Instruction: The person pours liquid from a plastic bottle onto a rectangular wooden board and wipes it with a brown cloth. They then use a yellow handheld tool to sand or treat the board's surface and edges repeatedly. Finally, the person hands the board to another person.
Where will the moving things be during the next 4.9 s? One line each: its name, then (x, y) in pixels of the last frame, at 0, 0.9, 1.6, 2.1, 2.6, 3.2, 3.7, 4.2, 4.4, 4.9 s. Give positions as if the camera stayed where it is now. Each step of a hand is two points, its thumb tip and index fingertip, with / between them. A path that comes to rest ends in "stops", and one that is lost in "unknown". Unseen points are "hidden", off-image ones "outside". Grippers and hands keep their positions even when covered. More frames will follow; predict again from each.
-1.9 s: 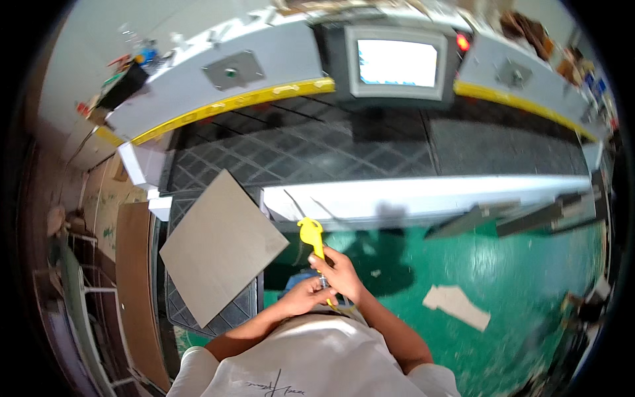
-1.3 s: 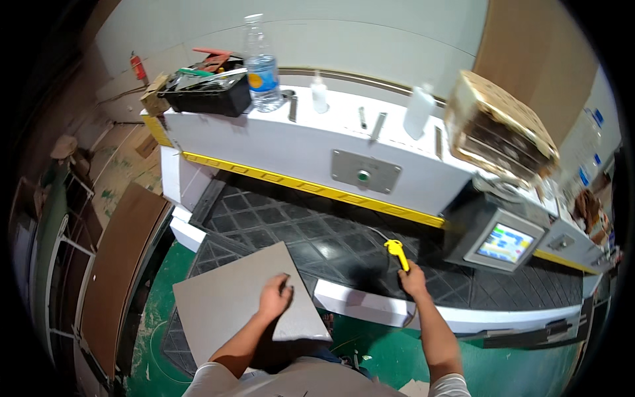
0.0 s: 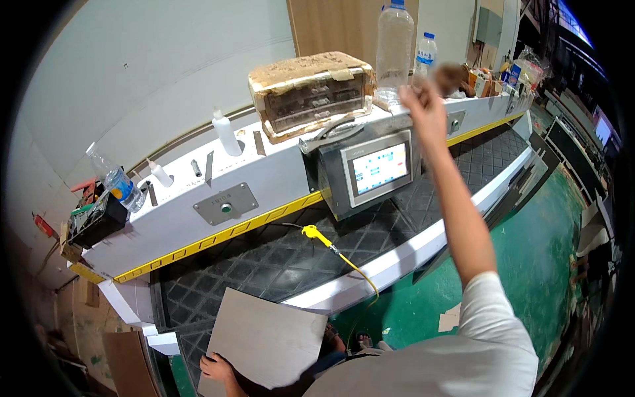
rectangular wooden board: (266, 339) (263, 349) (263, 349) (278, 349) (286, 354) stops
large clear plastic bottle with blue cap: (394, 55) (391, 292) (397, 302) (376, 252) (386, 237) (389, 241) (380, 263) (374, 266) (372, 267) (377, 265)
left hand: (211, 354)/(202, 358) (399, 326)/(363, 291) (373, 361)/(349, 338) (217, 351)/(205, 350) stops
right hand: (398, 93)/(410, 86) (373, 333)/(374, 301) (404, 327)/(376, 310) (337, 310)/(343, 286) (339, 297)/(347, 283) (351, 285)/(354, 279) (349, 297)/(350, 288) (340, 301)/(343, 294) stops

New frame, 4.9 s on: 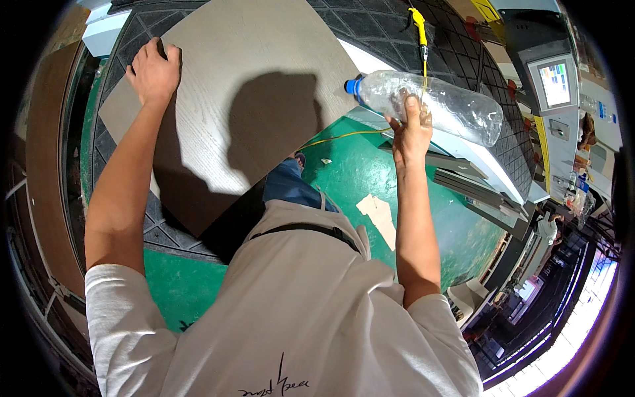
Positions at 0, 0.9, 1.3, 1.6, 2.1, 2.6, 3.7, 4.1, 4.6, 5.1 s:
rectangular wooden board: (235, 105) (235, 103) (232, 99) (236, 104) (235, 107) (237, 105) (234, 101) (233, 100) (232, 98) (228, 58)
large clear plastic bottle with blue cap: (428, 105) (429, 119) (424, 117) (431, 104) (436, 109) (439, 118) (427, 106) (417, 124) (420, 137) (414, 162)
left hand: (169, 46)/(153, 38) (170, 44)/(152, 39) (172, 33)/(154, 46) (172, 36)/(158, 50) (171, 38)/(157, 52) (170, 38)/(157, 52) (171, 35)/(157, 50) (170, 36)/(156, 51) (167, 37)/(154, 50) (407, 207)/(416, 146)
right hand: (410, 98)/(411, 94) (411, 115)/(415, 110) (407, 112)/(412, 108) (415, 93)/(417, 93) (420, 98)/(422, 96) (425, 107)/(427, 104) (413, 96)/(414, 94) (403, 118)/(405, 115) (449, 152)/(426, 129) (420, 164)/(387, 135)

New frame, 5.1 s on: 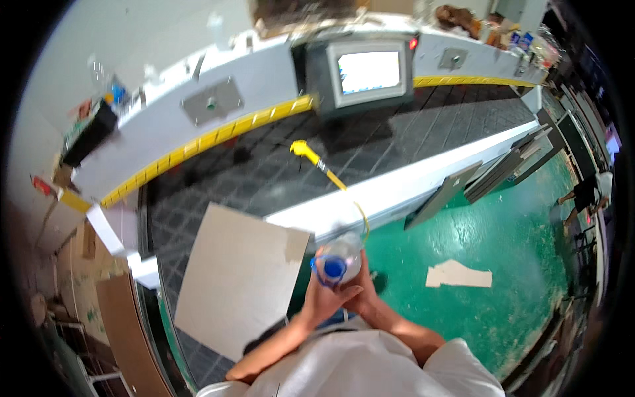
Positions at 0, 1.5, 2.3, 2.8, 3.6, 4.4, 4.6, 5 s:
large clear plastic bottle with blue cap: (339, 260) outside outside outside outside hidden hidden hidden
brown cloth: (457, 20) (456, 18) (540, 116) (438, 311) (434, 369) (444, 355) (442, 354) (437, 349)
left hand: (362, 289)/(335, 249) (203, 255)/(203, 256) (219, 223)/(220, 223) (487, 282)/(468, 282) (481, 365)/(462, 356) (499, 349)/(477, 345) (504, 348)/(482, 342) (510, 335)/(481, 332)
right hand: (365, 248)/(330, 252) (449, 15)/(464, 14) (538, 27)/(532, 33) (488, 279)/(475, 277) (471, 378)/(455, 354) (464, 381)/(449, 361) (467, 368)/(453, 353) (477, 356)/(452, 343)

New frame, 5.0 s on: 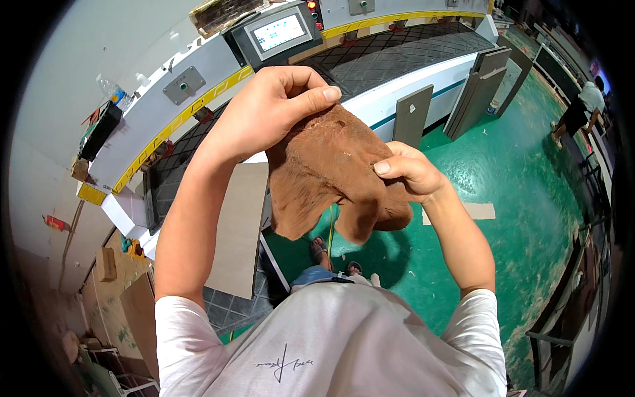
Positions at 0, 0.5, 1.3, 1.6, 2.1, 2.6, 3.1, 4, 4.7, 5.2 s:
rectangular wooden board: (234, 230) (234, 230) (234, 230) (234, 230) (258, 244) (262, 257) (271, 251) (258, 254) (232, 253) (231, 254)
brown cloth: (335, 174) (332, 163) (333, 176) (327, 197) (283, 242) (272, 228) (282, 216) (284, 217) (267, 215) (267, 212)
left hand: (340, 93)/(323, 110) (329, 89)/(313, 106) (316, 133)/(330, 150) (315, 170)/(328, 180) (194, 213)/(184, 212) (191, 219)/(190, 231) (188, 225)/(199, 231) (179, 231)/(188, 238) (157, 238)/(168, 245) (159, 239)/(168, 244)
right hand: (377, 169)/(349, 165) (371, 167)/(340, 155) (325, 157)/(318, 129) (310, 182)/(311, 176) (277, 220)/(277, 219) (267, 219)/(271, 222) (277, 202)/(281, 206) (277, 203)/(280, 205) (260, 201)/(262, 203) (258, 202)/(260, 203)

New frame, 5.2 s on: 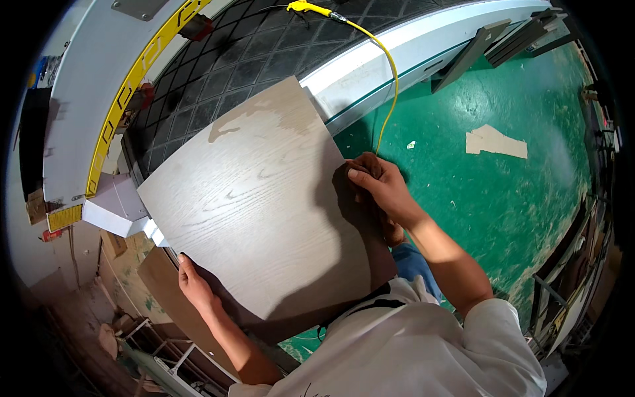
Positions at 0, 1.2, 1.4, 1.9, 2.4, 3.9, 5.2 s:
rectangular wooden board: (268, 211) (308, 188) (309, 183) (313, 186) (312, 181) (304, 183) (304, 181)
brown cloth: (369, 189) (368, 144) (366, 140) (342, 93) (349, 105) (337, 97) (333, 114)
left hand: (180, 255)/(195, 251) (209, 156)/(203, 159) (208, 159)/(205, 158) stops
right hand: (352, 172)/(349, 171) (362, 151)/(360, 145) (359, 140)/(358, 135) (334, 103)/(337, 101) (337, 110)/(341, 108) (332, 104)/(332, 104) (330, 121)/(326, 114)

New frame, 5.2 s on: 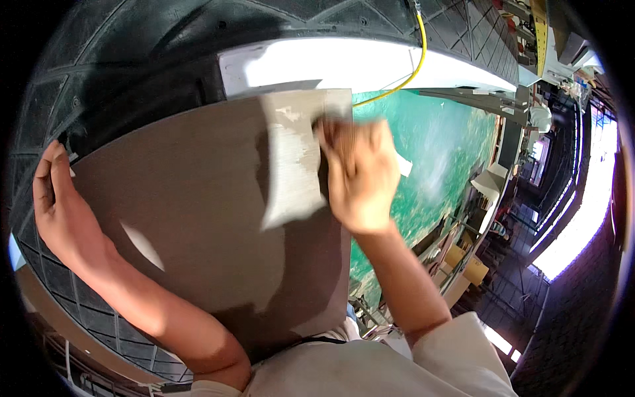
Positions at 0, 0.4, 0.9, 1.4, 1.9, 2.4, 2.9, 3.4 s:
brown cloth: (342, 139) (339, 106) (336, 175) (334, 119) (374, 205) (370, 136) (365, 212) (394, 123)
left hand: (59, 155)/(57, 145) (58, 157)/(57, 145) (56, 156)/(56, 144) (56, 156)/(54, 145) (53, 161)/(50, 143) (52, 165)/(50, 147) (49, 164)/(49, 145) (50, 155)/(48, 140)
right hand: (328, 145)/(330, 133) (327, 138)/(318, 127) (327, 164)/(323, 164) (328, 133)/(322, 128) (353, 178)/(364, 181) (350, 158)/(355, 156) (348, 193)/(349, 184) (418, 89)/(423, 92)

